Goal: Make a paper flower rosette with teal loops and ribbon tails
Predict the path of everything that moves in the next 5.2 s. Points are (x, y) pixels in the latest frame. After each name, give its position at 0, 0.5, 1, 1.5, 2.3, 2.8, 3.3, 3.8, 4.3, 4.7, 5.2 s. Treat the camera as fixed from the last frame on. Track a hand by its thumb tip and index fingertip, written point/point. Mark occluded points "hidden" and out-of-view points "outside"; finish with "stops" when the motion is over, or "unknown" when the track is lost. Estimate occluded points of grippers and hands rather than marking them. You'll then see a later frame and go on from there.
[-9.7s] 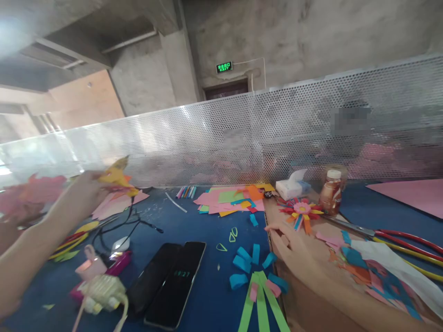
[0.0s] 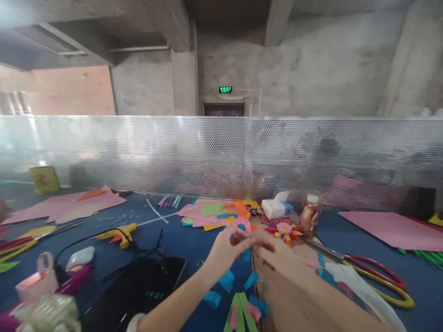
pink paper flower with teal center: (240, 228) (244, 250) (246, 256) (251, 270) (253, 271) (254, 272) (254, 272) (254, 272) (253, 272) (253, 272) (252, 269)
teal paper loop: (246, 253) (247, 278) (269, 235) (262, 245) (263, 245) (260, 248) (260, 249) (260, 250) (260, 250) (260, 250) (257, 247)
left hand: (251, 238)/(247, 239) (253, 267)/(249, 265) (250, 258)/(244, 258) (251, 261)/(246, 249) (254, 262)/(252, 258) (253, 262)/(251, 257) (254, 261)/(251, 259) (256, 263)/(254, 264) (254, 264)/(255, 266) (255, 263)/(255, 265) (253, 259)/(249, 260)
right hand: (251, 245)/(251, 253) (251, 269)/(249, 273) (270, 229)/(270, 234) (264, 240)/(264, 246) (266, 238)/(265, 245) (265, 243)/(264, 250) (264, 244)/(264, 254) (264, 246)/(262, 254) (262, 246)/(262, 254) (262, 247)/(265, 257) unknown

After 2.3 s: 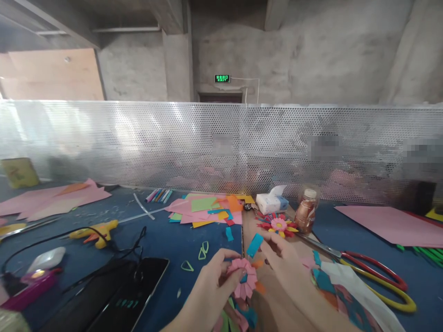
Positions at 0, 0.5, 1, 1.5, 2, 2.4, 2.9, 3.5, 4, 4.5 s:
pink paper flower with teal center: (242, 277) (243, 278) (243, 277) (243, 278) (242, 278) (242, 278) (241, 274) (239, 270) (237, 282) (243, 300)
teal paper loop: (255, 245) (252, 250) (251, 251) (251, 252) (251, 252) (251, 252) (247, 249) (247, 246) (261, 298) outside
left hand: (243, 267)/(242, 260) (242, 266)/(240, 259) (243, 266)/(241, 262) (245, 268)/(243, 268) (243, 269)/(244, 270) (244, 268)/(244, 269) (242, 263)/(239, 264) (242, 268)/(237, 261) (225, 281)/(237, 276) (231, 308)/(247, 299)
right hand: (258, 238)/(257, 246) (257, 244)/(255, 252) (256, 246)/(256, 257) (255, 247)/(253, 256) (254, 247)/(253, 256) (253, 249)/(256, 260) unknown

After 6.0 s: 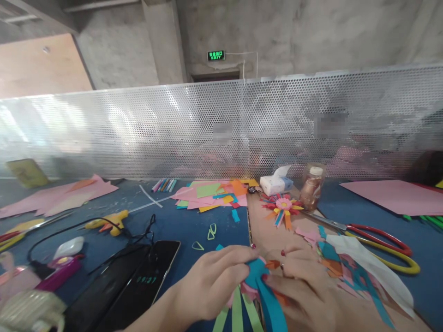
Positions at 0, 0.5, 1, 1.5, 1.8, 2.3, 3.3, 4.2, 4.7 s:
pink paper flower with teal center: (253, 276) (253, 278) (252, 277) (248, 260) (251, 249) (251, 253) stops
teal paper loop: (273, 309) (272, 309) (272, 309) (271, 261) (264, 237) (259, 232) (255, 228) (263, 230) (258, 232)
left hand: (241, 283)/(256, 274) (245, 288)/(253, 279) (245, 290)/(254, 277) (244, 260)/(250, 258) (251, 250)/(248, 254) (252, 245)/(243, 253) stops

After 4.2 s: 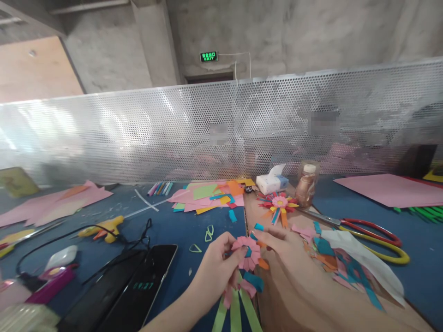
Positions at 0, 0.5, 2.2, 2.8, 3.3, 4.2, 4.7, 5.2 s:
teal paper loop: (258, 229) (254, 231) (255, 233) (250, 229) (252, 230) stops
left hand: (249, 245)/(239, 254) (247, 243)/(238, 253) (248, 243)/(243, 255) (244, 238)/(234, 253) (245, 237)/(237, 255) (244, 242)/(241, 260) stops
right hand: (255, 230)/(257, 240) (248, 238)/(253, 247) (253, 240)/(258, 254) (249, 242)/(262, 260) (255, 238)/(267, 261) (255, 239)/(265, 260) (255, 240)/(261, 261) (256, 239)/(259, 260)

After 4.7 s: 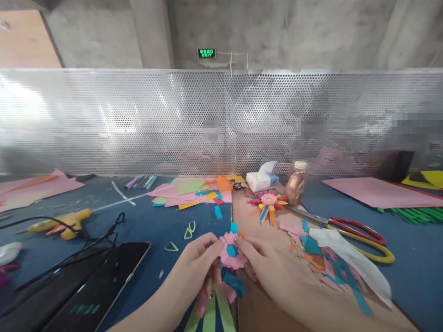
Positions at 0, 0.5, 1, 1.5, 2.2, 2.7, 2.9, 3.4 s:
pink paper flower with teal center: (232, 251) (233, 249) (233, 251) (234, 250) (235, 256) (234, 260) (234, 259) (243, 239)
teal paper loop: (234, 228) (234, 227) (234, 228) (236, 224) (237, 228) (239, 233) (239, 233) (250, 219)
left hand: (228, 238)/(222, 256) (228, 239)/(223, 259) (228, 240)/(224, 258) (229, 239)/(224, 256) (231, 244)/(229, 262) (232, 246)/(228, 264) (232, 246)/(229, 263) (209, 222)/(209, 232)
right hand: (240, 235)/(245, 259) (240, 235)/(243, 258) (240, 237)/(241, 260) (237, 234)/(246, 256) (237, 239)/(236, 246) (234, 241)/(236, 254) (235, 243)/(238, 256) (248, 227)/(247, 235)

